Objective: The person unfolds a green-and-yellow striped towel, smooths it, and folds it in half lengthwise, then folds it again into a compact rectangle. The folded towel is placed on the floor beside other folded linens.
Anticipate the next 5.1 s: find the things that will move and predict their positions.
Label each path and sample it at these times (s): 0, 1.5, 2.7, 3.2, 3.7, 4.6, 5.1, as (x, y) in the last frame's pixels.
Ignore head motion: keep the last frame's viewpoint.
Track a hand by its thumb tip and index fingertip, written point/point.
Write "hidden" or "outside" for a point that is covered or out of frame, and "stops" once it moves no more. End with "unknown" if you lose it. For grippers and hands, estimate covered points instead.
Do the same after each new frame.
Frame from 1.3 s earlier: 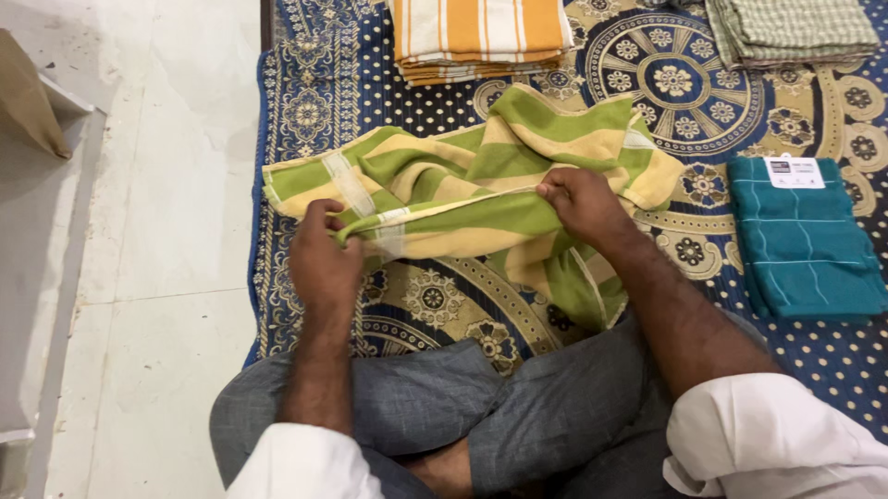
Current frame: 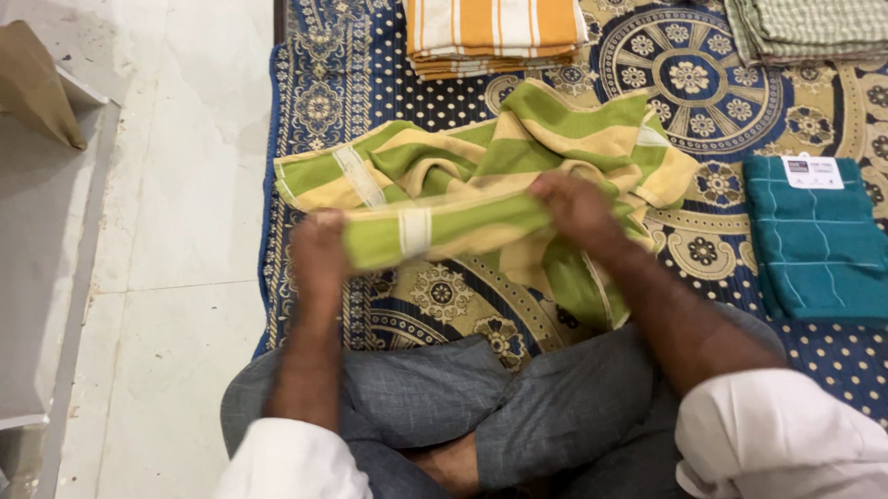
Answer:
green-and-yellow striped towel: (493, 197) (494, 191) (514, 214) (480, 249) (459, 150) (445, 166) (443, 173)
left hand: (341, 213)/(350, 218) (438, 246)/(444, 263) (459, 295)/(453, 251) (447, 278)/(410, 205) (426, 229)/(390, 194) (313, 217)/(293, 210) (337, 213)/(328, 191)
right hand: (537, 188)/(530, 203) (476, 276)/(453, 240) (559, 223)/(607, 181) (502, 297)/(461, 271) (542, 155)/(566, 85) (622, 164)/(613, 157) (568, 198)/(557, 194)

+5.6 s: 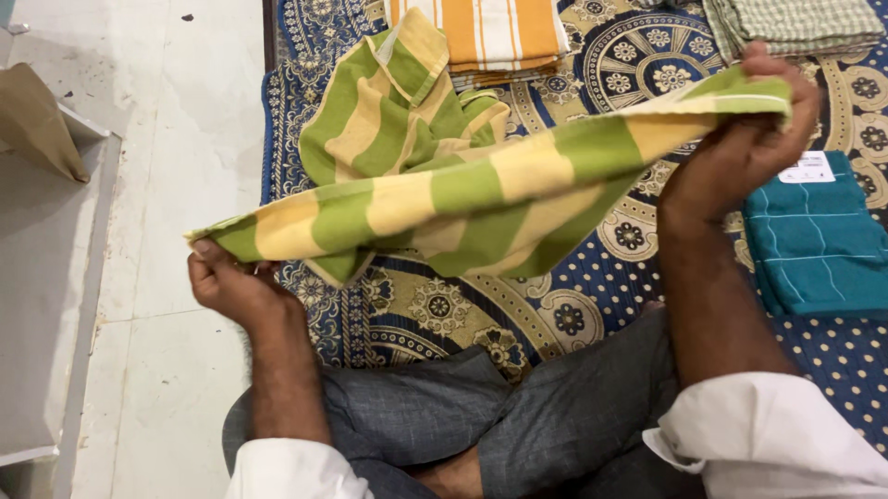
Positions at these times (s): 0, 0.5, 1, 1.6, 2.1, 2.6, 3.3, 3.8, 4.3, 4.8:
green-and-yellow striped towel: (451, 180) (418, 186) (418, 188) (407, 178) (425, 187) (425, 180) (447, 173) (442, 173) (416, 178) (416, 189)
left hand: (191, 240)/(221, 242) (307, 237)/(262, 192) (387, 233)/(389, 224) (329, 221)/(332, 209) (441, 294)/(452, 272) (461, 295)/(455, 268) (276, 216)/(273, 219) (383, 281)/(356, 248) (254, 221)/(256, 206) (266, 226)/(267, 232)
right hand: (758, 87)/(743, 80) (505, 236)/(506, 245) (496, 236)/(491, 215) (525, 209)/(522, 190) (517, 238)/(505, 208) (500, 265)/(487, 247) (718, 109)/(708, 121) (618, 149)/(605, 147) (587, 174)/(583, 155) (580, 166)/(584, 159)

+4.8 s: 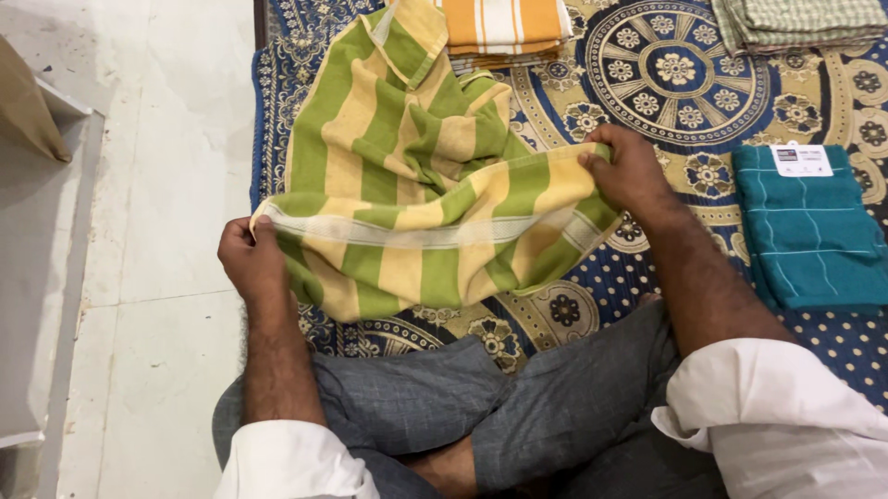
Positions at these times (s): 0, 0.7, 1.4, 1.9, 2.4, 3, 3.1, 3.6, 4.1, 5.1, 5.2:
left hand: (264, 216)/(265, 222) (464, 280)/(450, 212) (385, 215)/(392, 217) (441, 241)/(426, 232) (465, 269)/(468, 245) (425, 242)/(410, 232) (416, 235)/(400, 228) (406, 217)/(403, 229) (405, 215)/(402, 233) (410, 219)/(404, 228) (439, 237)/(432, 240)
right hand: (582, 158)/(586, 151) (478, 253)/(444, 202) (486, 302)/(458, 274) (568, 186)/(577, 201) (478, 264)/(454, 228) (558, 153)/(578, 155) (567, 148)/(596, 158) (519, 206)/(533, 192) (504, 189)/(512, 203) (509, 198)/(507, 173) (487, 235)/(469, 181)

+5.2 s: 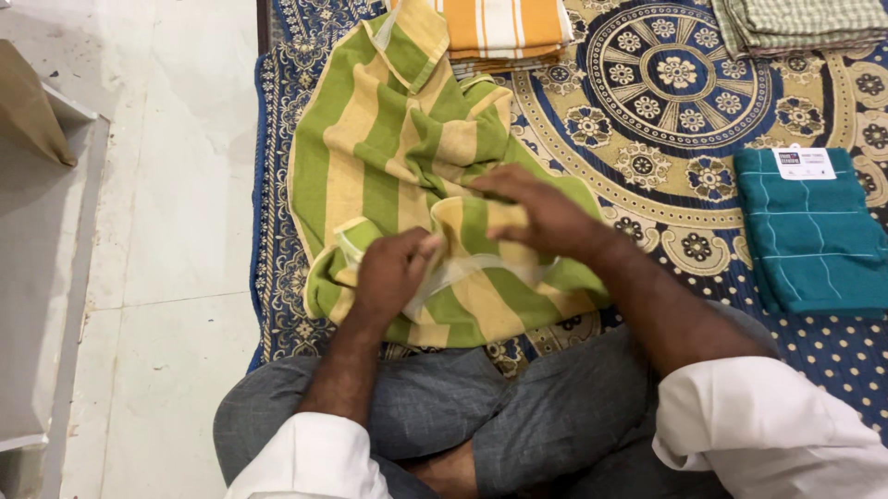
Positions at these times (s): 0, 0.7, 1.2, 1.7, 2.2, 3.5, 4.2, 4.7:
green-and-yellow striped towel: (423, 191) (428, 193) (425, 193) (427, 188) (425, 187) (465, 192) (441, 237) (445, 134)
left hand: (438, 241)/(431, 244) (377, 241)/(372, 227) (413, 228)/(407, 232) (386, 214)/(384, 221) (416, 226)/(415, 220) (441, 258)/(445, 255) (384, 221)/(380, 218) (300, 199)/(308, 174)
right hand: (486, 240)/(468, 185) (521, 194)/(529, 190) (482, 224)/(487, 225) (478, 242)/(486, 249) (508, 238)/(501, 200) (527, 202)/(525, 157) (471, 266)/(454, 250) (596, 124)/(604, 97)

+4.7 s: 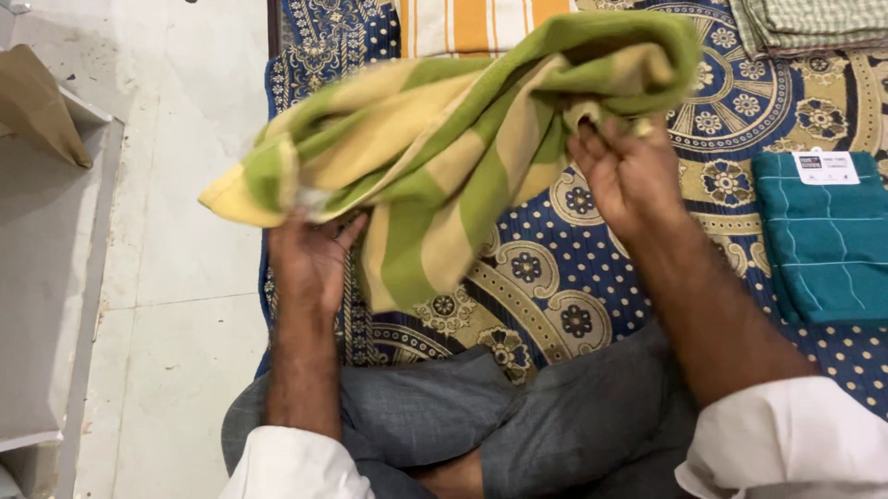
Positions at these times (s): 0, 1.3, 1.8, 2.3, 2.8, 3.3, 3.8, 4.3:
green-and-yellow striped towel: (451, 139) (474, 205) (481, 191) (463, 210) (442, 207) (470, 207) (500, 223) (453, 222)
left hand: (306, 203)/(314, 178) (391, 246)/(394, 224) (476, 312)/(475, 295) (374, 233)/(363, 214) (406, 259)/(402, 230) (460, 318)/(465, 307) (445, 292)/(457, 271) (399, 265)/(393, 237)
right hand: (605, 129)/(614, 101) (705, 130)/(720, 110) (720, 105)/(749, 79) (676, 104)/(679, 102) (542, 246)/(540, 251) (693, 95)/(694, 90) (851, 116)/(873, 97) (546, 198)/(544, 192)

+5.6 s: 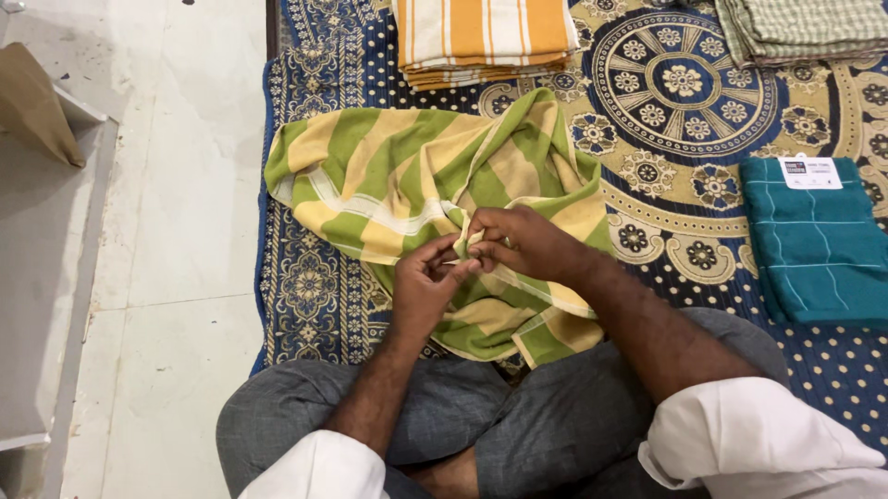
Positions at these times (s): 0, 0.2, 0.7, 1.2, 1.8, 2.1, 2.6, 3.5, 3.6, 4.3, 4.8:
green-and-yellow striped towel: (451, 215) (456, 215) (441, 226) (388, 244) (405, 250) (419, 251) (411, 254) (444, 238) (446, 236) (431, 245) (425, 275)
left hand: (471, 263)/(463, 234) (475, 265)/(466, 236) (341, 227)/(343, 222) (119, 272)/(111, 264) (209, 247)/(217, 245) (211, 251)/(225, 244) (213, 257)/(230, 252) (301, 263)/(298, 251) (317, 267)/(306, 250) (339, 284)/(343, 259) (386, 310)/(416, 301)
right hand: (475, 252)/(474, 242) (467, 253)/(464, 251) (481, 273)/(486, 244) (533, 218)/(545, 166) (592, 156)/(592, 149) (616, 135)/(612, 133) (543, 233)/(541, 216) (680, 139)/(660, 133) (670, 144)/(659, 132) (561, 244)/(566, 208) (503, 341)/(463, 326)

